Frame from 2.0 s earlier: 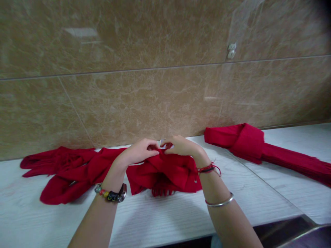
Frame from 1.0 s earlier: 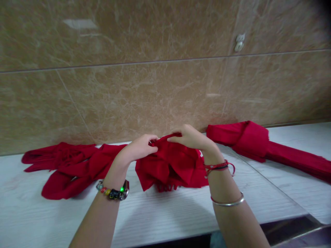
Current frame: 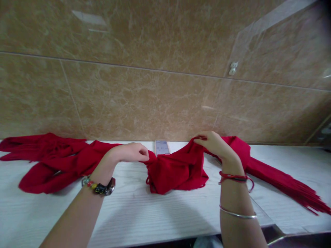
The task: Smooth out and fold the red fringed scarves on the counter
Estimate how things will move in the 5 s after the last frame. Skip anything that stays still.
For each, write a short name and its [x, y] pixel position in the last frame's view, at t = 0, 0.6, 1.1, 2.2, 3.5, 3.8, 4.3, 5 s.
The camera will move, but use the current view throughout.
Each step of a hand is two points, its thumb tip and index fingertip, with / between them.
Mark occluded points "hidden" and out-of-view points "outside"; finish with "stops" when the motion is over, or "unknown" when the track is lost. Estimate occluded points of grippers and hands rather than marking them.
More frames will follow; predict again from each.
red fringed scarf: [173, 171] [171, 165] [166, 171] [172, 180] [166, 171] [171, 165] [163, 171] [174, 166]
left hand: [150, 157]/[148, 160] [160, 149]/[161, 149] [162, 152]/[165, 151] [167, 159]/[170, 157] [157, 144]/[159, 147] [153, 152]/[156, 146] [154, 144]/[155, 148] [160, 145]/[162, 145]
right hand: [193, 141]/[191, 142] [194, 129]/[192, 133] [170, 150]/[167, 147] [181, 138]/[181, 136] [163, 148]/[160, 145] [176, 134]/[176, 137] [157, 152]/[155, 149] [180, 135]/[182, 138]

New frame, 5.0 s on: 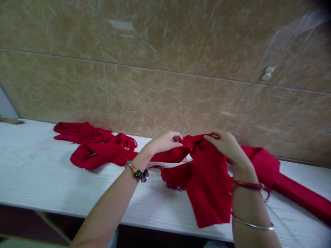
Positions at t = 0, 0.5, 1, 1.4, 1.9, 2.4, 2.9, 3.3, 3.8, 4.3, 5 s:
red fringed scarf: [194, 165] [186, 174] [181, 168] [175, 175] [177, 171] [177, 171] [175, 172] [178, 167] [179, 168] [177, 177] [178, 175]
left hand: [182, 143]/[183, 143] [175, 163]/[177, 165] [164, 161]/[165, 162] [166, 163]/[168, 166] [162, 166]/[165, 165] [164, 161]/[168, 164] [164, 160]/[167, 163] [163, 157]/[165, 158] [162, 157]/[166, 156] [165, 158]/[166, 160] [163, 157]/[165, 158]
right hand: [203, 136]/[204, 139] [189, 157]/[187, 157] [196, 153]/[193, 155] [172, 166]/[167, 158] [180, 156]/[178, 156] [180, 157]/[176, 158] [175, 160]/[173, 162] [181, 155]/[179, 154] [185, 150]/[183, 153] [173, 160]/[171, 159] [175, 159]/[172, 153]

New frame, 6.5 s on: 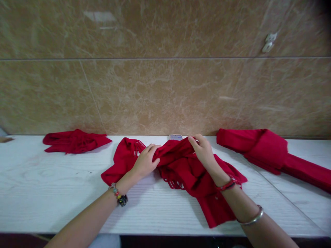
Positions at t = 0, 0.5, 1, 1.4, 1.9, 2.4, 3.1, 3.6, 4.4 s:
red fringed scarf: [181, 167] [186, 165] [189, 164] [183, 170] [185, 164] [185, 167] [183, 163] [185, 169] [179, 169]
left hand: [159, 157]/[163, 148] [161, 154]/[161, 155] [157, 149]/[158, 150] [157, 138]/[162, 142] [160, 135]/[163, 138] [163, 141]/[168, 139] [147, 139]/[146, 138] [173, 142]/[171, 137] [158, 143]/[161, 145]
right hand: [188, 137]/[188, 144] [197, 132]/[195, 136] [200, 127]/[198, 130] [171, 146]/[167, 135] [181, 129]/[180, 132] [180, 128]/[179, 132] [189, 126]/[189, 128] [179, 131]/[178, 133] [169, 144]/[165, 135]

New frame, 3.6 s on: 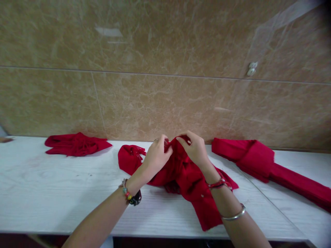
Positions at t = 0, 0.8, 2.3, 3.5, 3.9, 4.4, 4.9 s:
left hand: [172, 147]/[171, 143] [158, 148]/[161, 149] [155, 156]/[157, 157] [163, 147]/[167, 149] [154, 153]/[156, 156] [155, 153]/[158, 153] [155, 148]/[159, 151]
right hand: [178, 137]/[176, 139] [168, 149]/[166, 141] [188, 133]/[188, 135] [170, 150]/[166, 146] [177, 142]/[174, 143] [190, 132]/[187, 134] [169, 150]/[167, 151]

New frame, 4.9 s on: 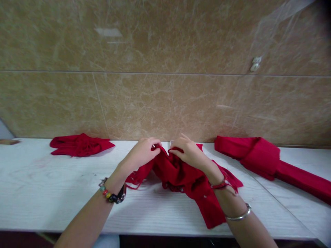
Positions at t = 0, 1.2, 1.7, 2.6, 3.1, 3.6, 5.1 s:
red fringed scarf: [186, 176] [185, 175] [186, 177] [180, 180] [166, 172] [158, 171] [169, 165]
left hand: [157, 148]/[162, 151] [151, 145]/[154, 148] [155, 150]/[161, 150] [137, 132]/[144, 133] [87, 133]/[94, 131] unknown
right hand: [171, 150]/[169, 150] [173, 147]/[169, 148] [173, 145]/[167, 146] [168, 152]/[163, 146] [168, 153]/[166, 151] [154, 142]/[151, 138] [126, 183]/[122, 180]

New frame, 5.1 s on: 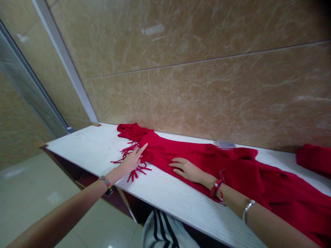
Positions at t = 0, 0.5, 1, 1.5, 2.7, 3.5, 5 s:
red fringed scarf: [220, 165] [215, 168] [217, 164] [220, 165] [209, 164] [201, 191] [214, 172]
left hand: [143, 160]/[148, 145] [130, 159]/[135, 157] [131, 168]/[141, 161] unknown
right hand: [173, 171]/[168, 167] [168, 189]/[159, 180] [173, 164]/[168, 162] [177, 166]/[171, 166] [167, 170]/[163, 160] [170, 171]/[169, 159] outside

